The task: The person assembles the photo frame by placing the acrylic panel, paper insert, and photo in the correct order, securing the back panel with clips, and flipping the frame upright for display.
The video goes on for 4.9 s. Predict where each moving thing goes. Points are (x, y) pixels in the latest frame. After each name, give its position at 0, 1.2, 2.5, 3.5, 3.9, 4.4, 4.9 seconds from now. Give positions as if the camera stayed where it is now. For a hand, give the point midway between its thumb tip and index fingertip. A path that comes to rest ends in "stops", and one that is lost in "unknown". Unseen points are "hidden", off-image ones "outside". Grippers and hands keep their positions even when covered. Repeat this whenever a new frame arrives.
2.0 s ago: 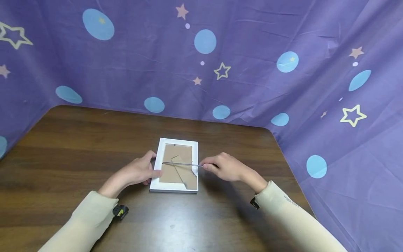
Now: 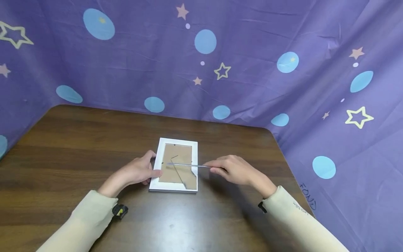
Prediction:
screwdriver with black and yellow handle: (204, 167) (205, 171) hidden (182, 169) (191, 159) (188, 158) (186, 158)
right hand: (202, 169) (203, 171) (180, 170) (183, 154) (192, 152) (177, 170) (187, 148)

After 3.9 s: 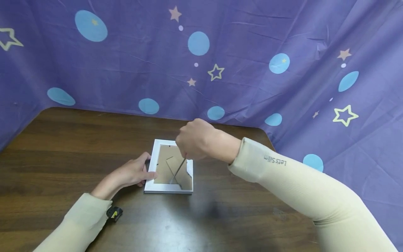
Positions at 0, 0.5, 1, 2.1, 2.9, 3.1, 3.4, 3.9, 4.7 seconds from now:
right hand: (186, 152) (172, 171) (181, 148) (180, 146) (181, 148) (183, 148) (185, 151) (189, 153) (193, 159)

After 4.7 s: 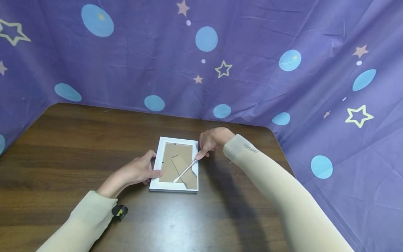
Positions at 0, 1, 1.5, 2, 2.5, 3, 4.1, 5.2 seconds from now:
screwdriver with black and yellow handle: (196, 160) (199, 156) (223, 153) (224, 159) (223, 160) (218, 157) (223, 159) (222, 160)
right hand: (198, 157) (203, 155) (223, 155) (226, 162) (224, 162) (219, 160) (225, 162) (223, 162)

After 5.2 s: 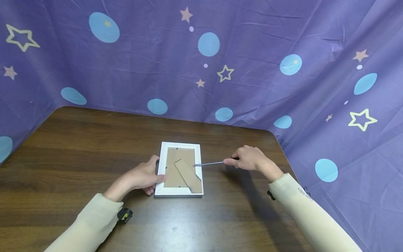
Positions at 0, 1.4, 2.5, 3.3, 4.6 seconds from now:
screwdriver with black and yellow handle: (224, 162) (224, 161) (247, 147) (248, 157) (249, 161)
right hand: (225, 165) (225, 163) (244, 151) (245, 162) (241, 149)

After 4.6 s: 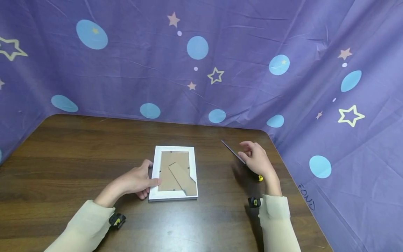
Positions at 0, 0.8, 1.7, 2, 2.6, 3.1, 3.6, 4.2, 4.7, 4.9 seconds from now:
photo frame: (174, 172) (174, 170) (175, 162) (173, 160) (165, 155) (169, 153) (179, 153) (184, 158) (185, 160) (184, 162)
left hand: (152, 176) (151, 182) (153, 165) (153, 158) (148, 150) (159, 155) (169, 167) (176, 179) (177, 183) (174, 181)
right hand: (235, 150) (197, 151) (190, 150) (189, 148) (187, 145) (187, 141) (191, 138) (192, 140) (194, 145) (194, 146)

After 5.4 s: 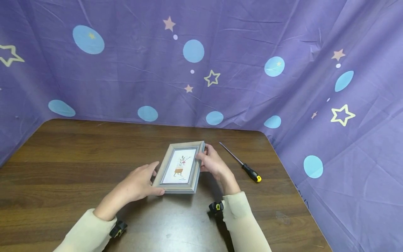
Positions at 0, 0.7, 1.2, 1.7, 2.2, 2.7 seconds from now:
right hand: (194, 150) (193, 154) (191, 157) stops

